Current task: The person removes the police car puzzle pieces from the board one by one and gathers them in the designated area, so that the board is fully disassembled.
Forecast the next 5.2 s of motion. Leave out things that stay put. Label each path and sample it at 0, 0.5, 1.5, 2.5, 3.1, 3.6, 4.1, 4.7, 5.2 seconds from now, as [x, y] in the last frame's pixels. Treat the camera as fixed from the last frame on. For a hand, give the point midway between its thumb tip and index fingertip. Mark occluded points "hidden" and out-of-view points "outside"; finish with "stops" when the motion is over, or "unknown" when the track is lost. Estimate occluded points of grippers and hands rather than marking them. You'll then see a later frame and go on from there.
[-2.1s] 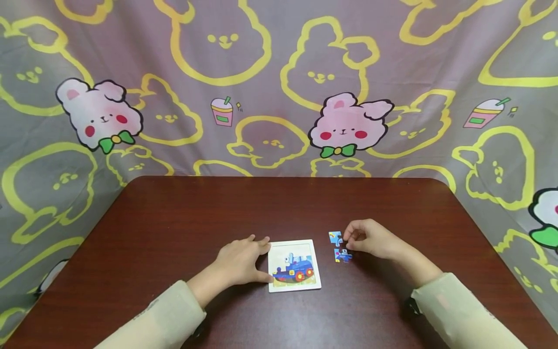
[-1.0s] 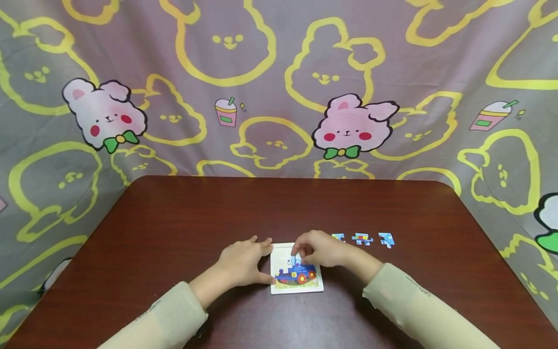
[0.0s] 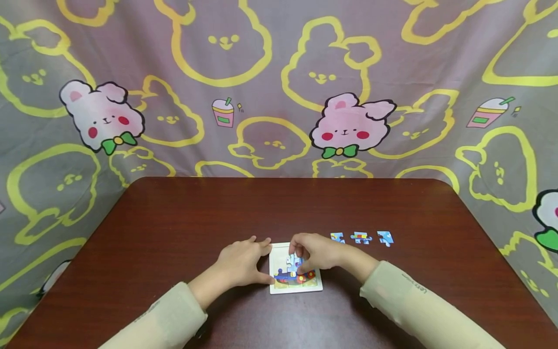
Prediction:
puzzle piece with police car window and yellow badge: [294, 264] [293, 264] [294, 262] [327, 249] [349, 251] [362, 253] [367, 255] [367, 257] hidden
right hand: [295, 265] [294, 266] [293, 256] [328, 242] [351, 243] [362, 245] [366, 248] [366, 245] [321, 254]

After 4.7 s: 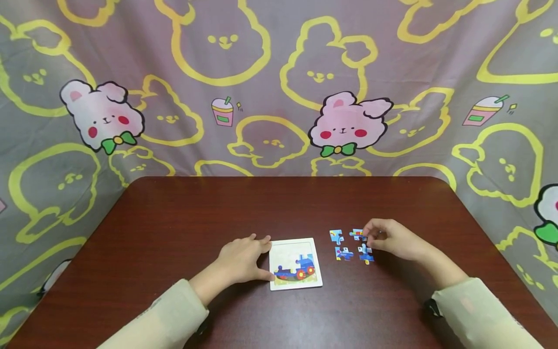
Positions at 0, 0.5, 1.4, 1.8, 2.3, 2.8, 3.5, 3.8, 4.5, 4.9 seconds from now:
blue puzzle piece with police car rear: [306, 261] [306, 261] [305, 261] [305, 260] [305, 259] [305, 260] [304, 260] [303, 260] [322, 251] [342, 244]
right hand: [365, 242] [320, 251] [301, 269] [301, 269] [301, 269] [301, 269] [303, 263] [302, 261] [322, 250] [342, 243]

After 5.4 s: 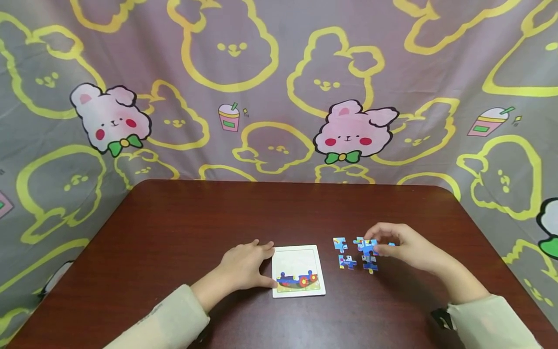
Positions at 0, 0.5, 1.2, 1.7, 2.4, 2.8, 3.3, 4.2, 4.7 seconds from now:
blue puzzle piece with police car rear: [368, 248] [385, 251] [397, 259] stops
right hand: [369, 247] [386, 249] [398, 256] [402, 258] [362, 247] [320, 252] [293, 269] [288, 280] [288, 280]

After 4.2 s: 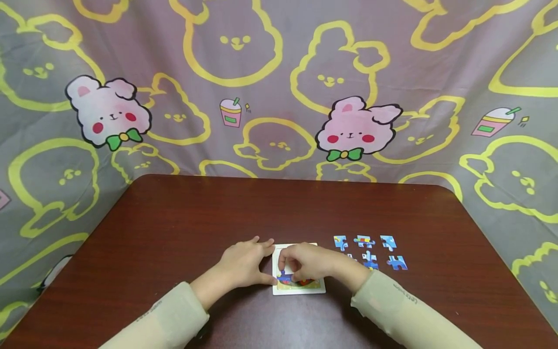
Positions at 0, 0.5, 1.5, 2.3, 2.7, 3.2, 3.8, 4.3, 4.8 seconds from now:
corner puzzle piece with police car front: [285, 280] [285, 280] [284, 279] [285, 280] [285, 282] [288, 283] [311, 280] [328, 277] [350, 280]
right hand: [288, 277] [289, 277] [289, 276] [286, 274] [286, 276] [289, 275] [309, 271] [329, 268] [350, 274]

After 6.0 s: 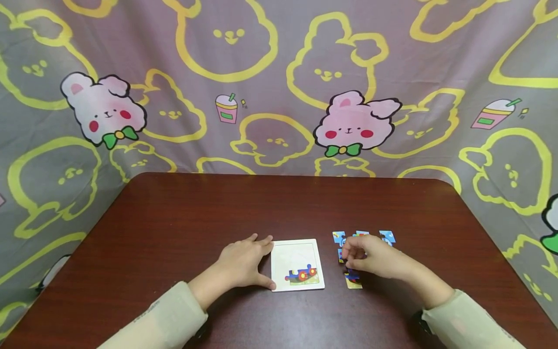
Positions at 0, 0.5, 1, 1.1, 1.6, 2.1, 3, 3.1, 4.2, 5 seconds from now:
edge puzzle piece with red front wheel: [297, 277] [297, 277] [297, 277] [297, 277] [297, 276] [296, 277] [296, 281] [298, 282] [323, 277] [355, 272]
right hand: [345, 264] [309, 265] [301, 274] [302, 275] [303, 275] [303, 276] [300, 277] [301, 278] [328, 274] [360, 268]

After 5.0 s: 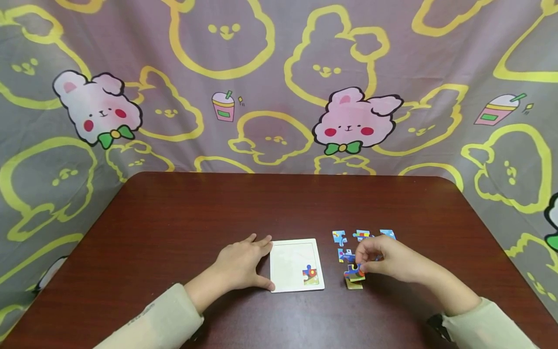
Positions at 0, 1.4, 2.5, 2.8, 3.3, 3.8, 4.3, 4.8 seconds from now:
edge puzzle piece with red front wheel: [355, 273] [378, 280] [376, 285] stops
right hand: [360, 269] [382, 273] [318, 267] [309, 273] [308, 279] stops

